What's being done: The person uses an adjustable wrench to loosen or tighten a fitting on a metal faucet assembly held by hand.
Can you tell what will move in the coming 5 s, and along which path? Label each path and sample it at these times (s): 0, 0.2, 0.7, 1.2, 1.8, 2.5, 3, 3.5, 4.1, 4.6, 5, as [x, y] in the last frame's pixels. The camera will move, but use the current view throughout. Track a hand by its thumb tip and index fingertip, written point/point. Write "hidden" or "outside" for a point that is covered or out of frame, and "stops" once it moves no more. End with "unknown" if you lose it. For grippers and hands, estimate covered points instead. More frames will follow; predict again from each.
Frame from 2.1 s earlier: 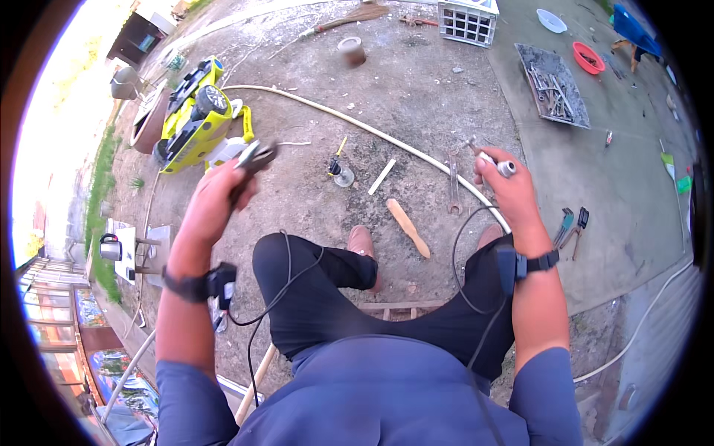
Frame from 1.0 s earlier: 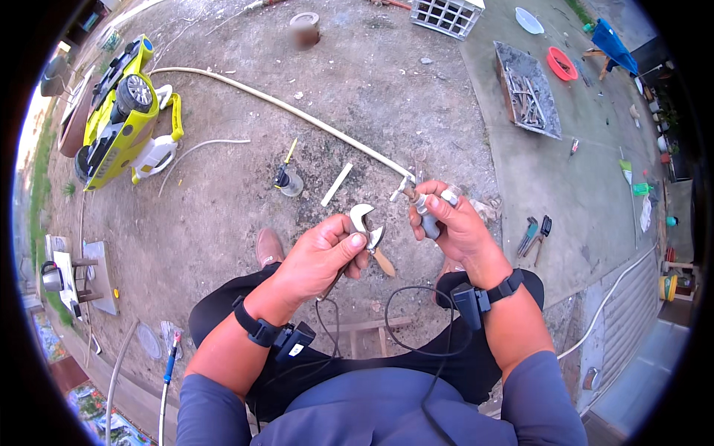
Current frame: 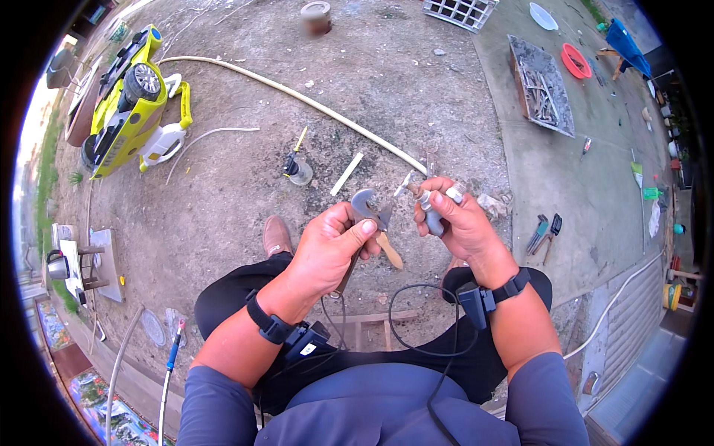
left hand: [373, 222]/[376, 216] [369, 218]/[377, 213] [393, 248]/[392, 217] [365, 223]/[372, 219] [369, 218]/[373, 215] [368, 218]/[373, 212] [367, 216]/[372, 212] [370, 220]/[374, 217] [369, 218]/[374, 219] [372, 219]/[374, 224] [374, 225]/[371, 219]

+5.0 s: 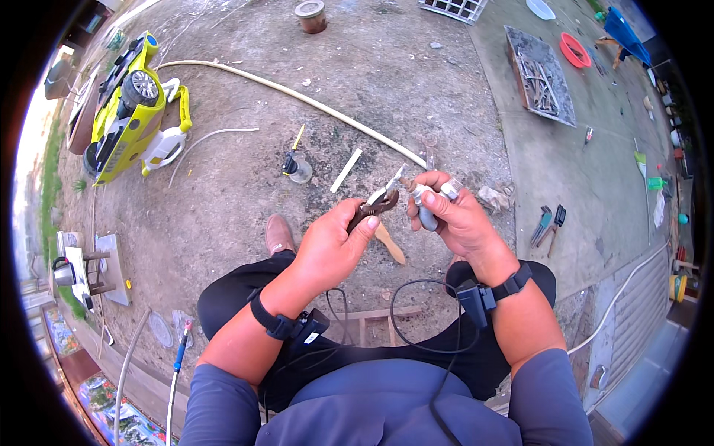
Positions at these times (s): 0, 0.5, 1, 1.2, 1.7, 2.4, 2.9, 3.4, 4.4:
adjustable wrench: [368, 210] [378, 217] [380, 223] [378, 225] [375, 226] [368, 225] [361, 217] [370, 207] [373, 209]
left hand: [370, 220]/[368, 214] [372, 231]/[371, 205] [379, 226]/[388, 223] [379, 228]/[386, 227] [374, 220]/[387, 222] [369, 216]/[380, 217] [375, 225]/[364, 206] [364, 219]/[370, 217] [368, 218]/[374, 214]
right hand: [426, 192]/[414, 185] [436, 190]/[419, 183] [446, 200]/[423, 197] [445, 199]/[424, 196] [444, 194]/[424, 190] [443, 192]/[426, 188] [444, 190]/[426, 187] stops

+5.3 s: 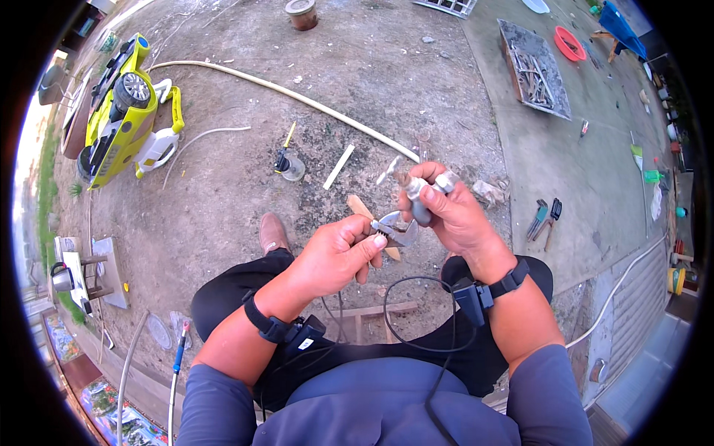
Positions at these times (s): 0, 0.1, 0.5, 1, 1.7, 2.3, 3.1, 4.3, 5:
adjustable wrench: [387, 232] [388, 231] [389, 244] [381, 233] [385, 227] [393, 241] [392, 247] [379, 231] [369, 218]
metal faucet with T-handle: [419, 194] [429, 188] [420, 217] [433, 193] [424, 205] [428, 218] [427, 228] [412, 202] [429, 189]
left hand: [380, 238]/[375, 248] [381, 238]/[370, 252] [382, 247]/[372, 263] [375, 230]/[374, 243] [382, 232]/[383, 247] [384, 244]/[380, 260] [382, 252]/[380, 264] [373, 221]/[387, 242] [377, 232]/[377, 223]
right hand: [428, 181]/[412, 174] [432, 178]/[417, 177] [422, 193]/[405, 213] [439, 168]/[422, 180] [432, 177]/[410, 192] [433, 188]/[411, 215] [425, 201]/[408, 228] [418, 189]/[404, 191] [442, 161]/[417, 178]

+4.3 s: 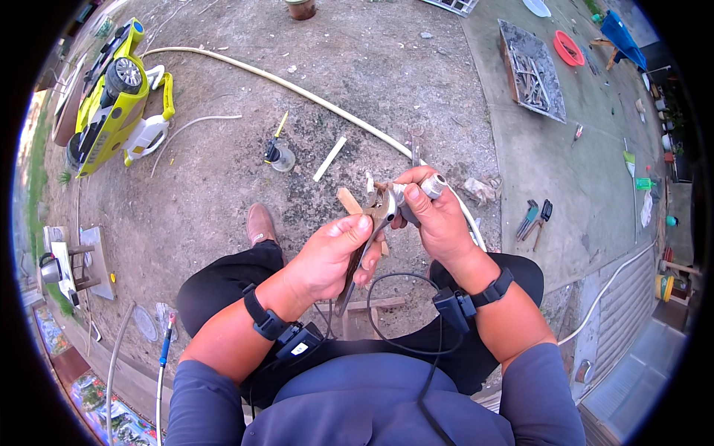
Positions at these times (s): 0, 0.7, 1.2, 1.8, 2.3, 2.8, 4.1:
adjustable wrench: [371, 226] [361, 213] [368, 196] [374, 213] [376, 222] [378, 224] [366, 233]
metal faucet with T-handle: [406, 197] [423, 185] [427, 191] [421, 202] [420, 208] [422, 210] [415, 204]
left hand: [366, 216]/[379, 237] [369, 227]/[369, 218] [365, 213]/[364, 191] [377, 235]/[367, 209] [381, 243]/[374, 219] [385, 246]/[381, 221] [364, 242]/[352, 213]
right hand: [413, 185]/[398, 186] [438, 157]/[412, 173] [441, 159]/[414, 178] [432, 166]/[407, 187] [427, 176]/[405, 206] [427, 179]/[408, 204] [414, 175]/[404, 196]

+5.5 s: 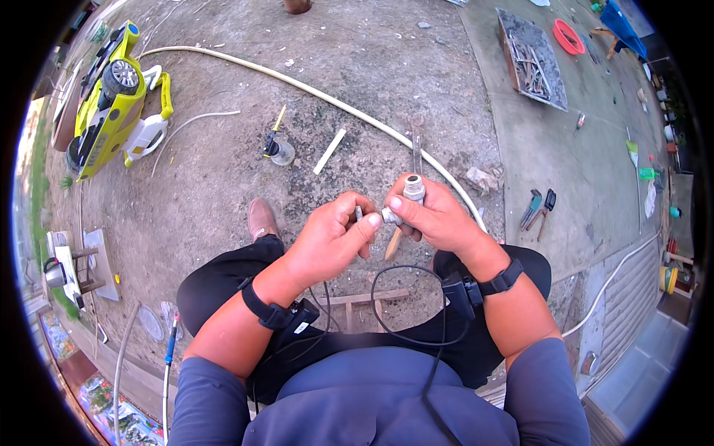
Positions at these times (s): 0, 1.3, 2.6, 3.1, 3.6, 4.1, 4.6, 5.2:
left hand: [376, 218]/[372, 218] [375, 234]/[369, 210] [376, 210]/[378, 237] [380, 236]/[374, 210] [376, 212]/[369, 228] [373, 204]/[377, 235] [381, 232]/[372, 232] [372, 209]/[373, 238]
right hand: [391, 199]/[394, 208] [403, 185]/[394, 209] [399, 194]/[402, 208] [402, 187]/[399, 209] [402, 190]/[403, 208] [399, 199]/[404, 206] [401, 193]/[400, 209] [401, 185]/[399, 209]

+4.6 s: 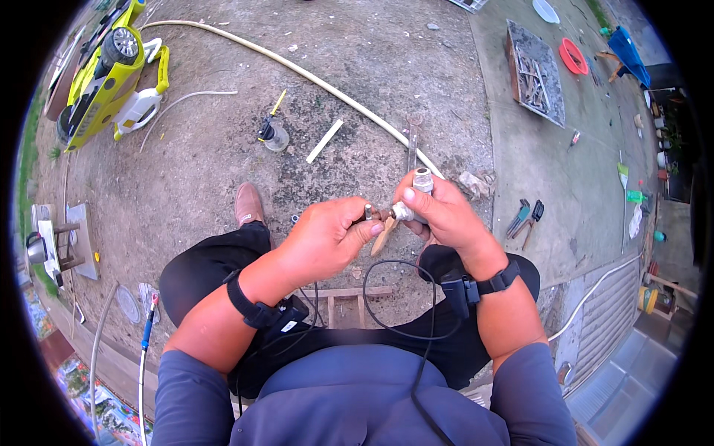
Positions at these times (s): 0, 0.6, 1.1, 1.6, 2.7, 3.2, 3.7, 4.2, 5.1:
left hand: [380, 228]/[370, 227] [374, 204]/[371, 234] [373, 226]/[366, 213] [377, 229]/[366, 223] [375, 226]/[366, 216] [382, 230]/[376, 218] [380, 229]/[376, 213] [381, 222]/[373, 220] [368, 220]/[364, 186]
right hand: [404, 190]/[400, 206] [405, 182]/[398, 206] [404, 182]/[397, 206] [407, 181]/[399, 204] [400, 189]/[396, 208] [398, 191]/[395, 208] [398, 191]/[396, 208] [398, 192]/[395, 208] [384, 223]/[389, 197]

